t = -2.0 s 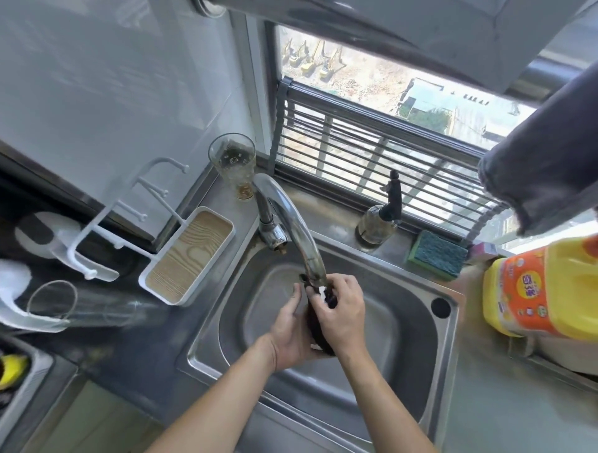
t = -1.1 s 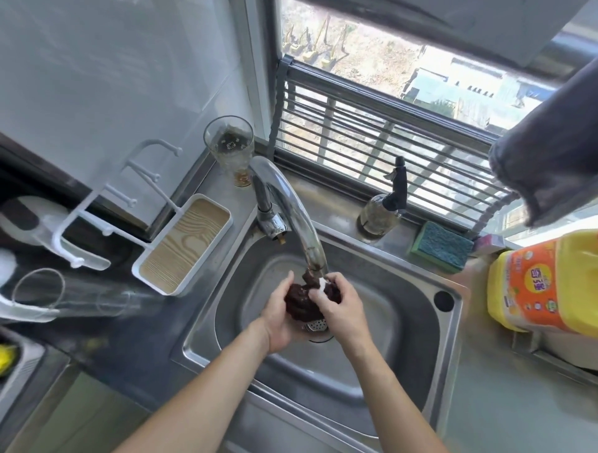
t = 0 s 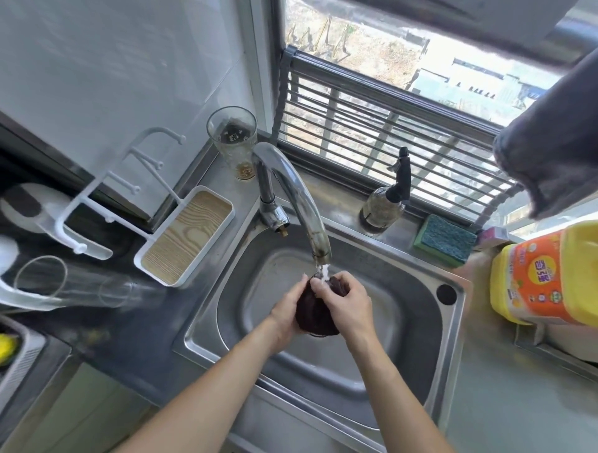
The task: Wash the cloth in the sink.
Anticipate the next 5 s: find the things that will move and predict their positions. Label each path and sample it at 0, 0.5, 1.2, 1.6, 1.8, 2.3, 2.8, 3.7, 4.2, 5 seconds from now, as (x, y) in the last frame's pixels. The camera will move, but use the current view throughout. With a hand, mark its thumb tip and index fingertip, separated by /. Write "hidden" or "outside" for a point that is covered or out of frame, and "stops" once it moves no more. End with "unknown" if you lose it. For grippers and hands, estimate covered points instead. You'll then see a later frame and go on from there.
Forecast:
dark brown cloth: (316, 310) (308, 300) (322, 307) (306, 307) (315, 308) (305, 299) (322, 304) (318, 312) (316, 312) (305, 305)
left hand: (305, 275)/(326, 288) (300, 272)/(319, 284) (302, 289)/(299, 285) (309, 281)/(321, 295) (314, 293)/(318, 297) (283, 268)/(296, 282) (303, 279)/(313, 290) (323, 294)/(328, 303) (319, 288)/(326, 301) (295, 273)/(304, 288)
right hand: (314, 282)/(330, 293) (317, 289)/(319, 289) (363, 287)/(354, 295) (315, 285)/(317, 303) (341, 265)/(330, 280) (322, 288)/(322, 295) (341, 292)/(333, 289) (332, 275)/(326, 284) (332, 271)/(324, 282) (315, 300)/(314, 294)

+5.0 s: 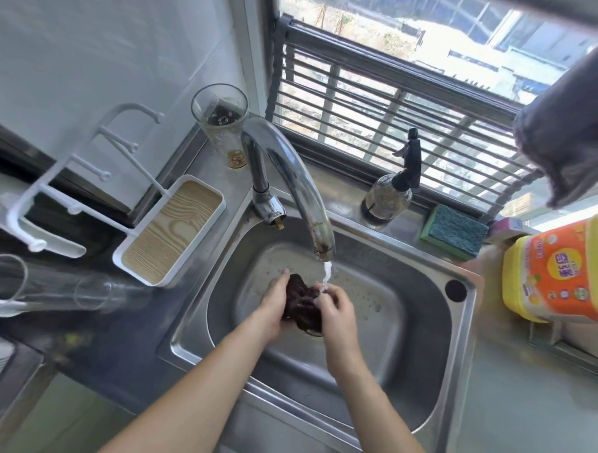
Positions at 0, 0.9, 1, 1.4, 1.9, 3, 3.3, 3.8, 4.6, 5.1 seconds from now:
dark brown cloth: (304, 305) (293, 316) (298, 320) (310, 305) (311, 299) (313, 294) (307, 295) (307, 292) (310, 292) (316, 296)
left hand: (292, 270)/(302, 285) (307, 275)/(311, 285) (310, 280)/(314, 290) (298, 301)/(313, 311) (317, 291)/(321, 295) (306, 291)/(306, 288) (289, 278)/(289, 277) (307, 276)/(309, 288) (306, 278)/(308, 285) (303, 290)/(304, 292)
right hand: (315, 299)/(313, 292) (310, 284)/(304, 295) (318, 277)/(313, 290) (333, 274)/(333, 274) (323, 282)/(323, 295) (333, 288)/(330, 286) (327, 296)/(318, 294) (304, 297)/(301, 315) (304, 284)/(299, 301) (331, 278)/(334, 282)

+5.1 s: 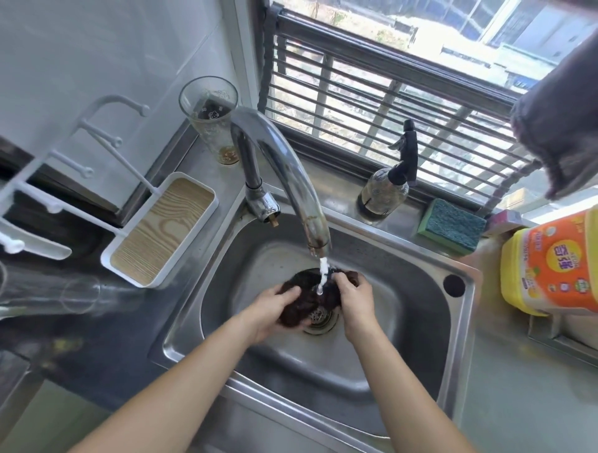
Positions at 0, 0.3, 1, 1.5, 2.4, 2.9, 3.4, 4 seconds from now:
dark brown cloth: (313, 294) (307, 292) (300, 311) (308, 293) (311, 314) (311, 303) (291, 330) (318, 310)
left hand: (300, 289)/(300, 290) (302, 265)/(311, 285) (307, 278)/(314, 290) (293, 278)/(306, 287) (320, 284)/(324, 297) (307, 279)/(322, 300) (301, 272)/(311, 288) (318, 276)/(328, 293)
right hand: (328, 275)/(330, 279) (302, 284)/(300, 303) (314, 277)/(304, 294) (324, 264)/(326, 270) (332, 271)/(322, 283) (317, 256)/(314, 269) (304, 276)/(302, 297) (346, 266)/(333, 278)

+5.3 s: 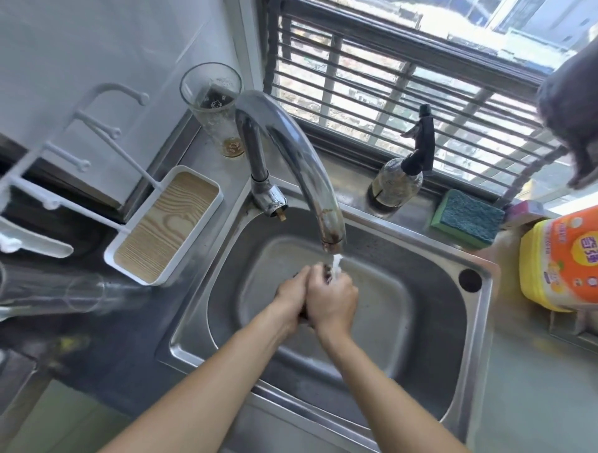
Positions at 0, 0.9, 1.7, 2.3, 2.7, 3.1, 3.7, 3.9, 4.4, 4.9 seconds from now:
dark brown cloth: (305, 309) (317, 287) (325, 309) (321, 297) (310, 296) (310, 309) (317, 307) (327, 296) (319, 284) (317, 293)
left hand: (315, 271)/(322, 289) (295, 281)/(293, 270) (324, 281)/(332, 296) (313, 268)/(325, 281) (302, 253)/(312, 276) (317, 265)/(328, 285) (319, 274)/(330, 286) (333, 285)/(333, 286) (323, 262)/(325, 289) (302, 265)/(314, 273)
right hand: (322, 264)/(318, 282) (340, 263)/(342, 273) (346, 263)/(334, 275) (329, 257)/(323, 273) (324, 276)/(330, 284) (333, 265)/(324, 273) (334, 260)/(328, 273) (345, 249)/(341, 260) (312, 280)/(313, 306) (338, 281)/(324, 287)

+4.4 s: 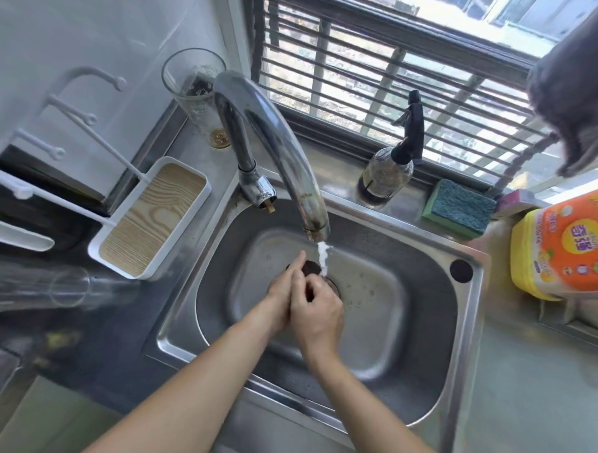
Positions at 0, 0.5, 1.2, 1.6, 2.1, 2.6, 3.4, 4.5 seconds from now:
dark brown cloth: (309, 276) (308, 285) (304, 284) (313, 282) (309, 287) (315, 292) (309, 295) (318, 300)
left hand: (314, 254)/(316, 282) (293, 258)/(305, 265) (302, 259)/(306, 274) (308, 262)/(314, 274) (291, 260)/(304, 272) (313, 263)/(325, 280) (312, 268)/(321, 282) (321, 276)/(325, 289)
right hand: (302, 272)/(303, 298) (329, 273)/(316, 279) (301, 273)/(296, 289) (311, 265)/(305, 281) (329, 269)/(323, 266) (335, 255)/(334, 266) (330, 252)/(323, 265) (348, 255)/(337, 265)

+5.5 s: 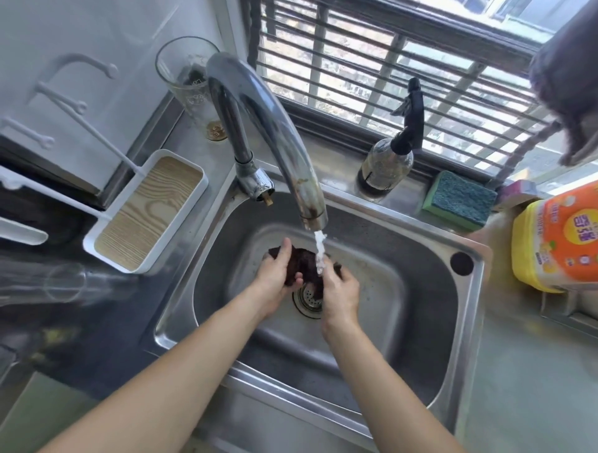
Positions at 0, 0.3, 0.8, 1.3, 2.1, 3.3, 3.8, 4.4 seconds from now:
dark brown cloth: (305, 267) (314, 279) (321, 285) (308, 272) (312, 289) (313, 262) (323, 286) (298, 276)
left hand: (290, 233)/(295, 255) (316, 256)/(327, 270) (326, 253)/(331, 269) (304, 247)/(306, 261) (312, 250)/(319, 274) (305, 261)/(298, 250) (317, 264)/(325, 279) (284, 244)/(302, 254)
right hand: (317, 255)/(313, 268) (344, 240)/(327, 254) (343, 241)/(331, 255) (301, 262)/(295, 280) (333, 254)/(319, 271) (334, 247)/(336, 257) (344, 245)/(333, 264) (301, 315)/(294, 270)

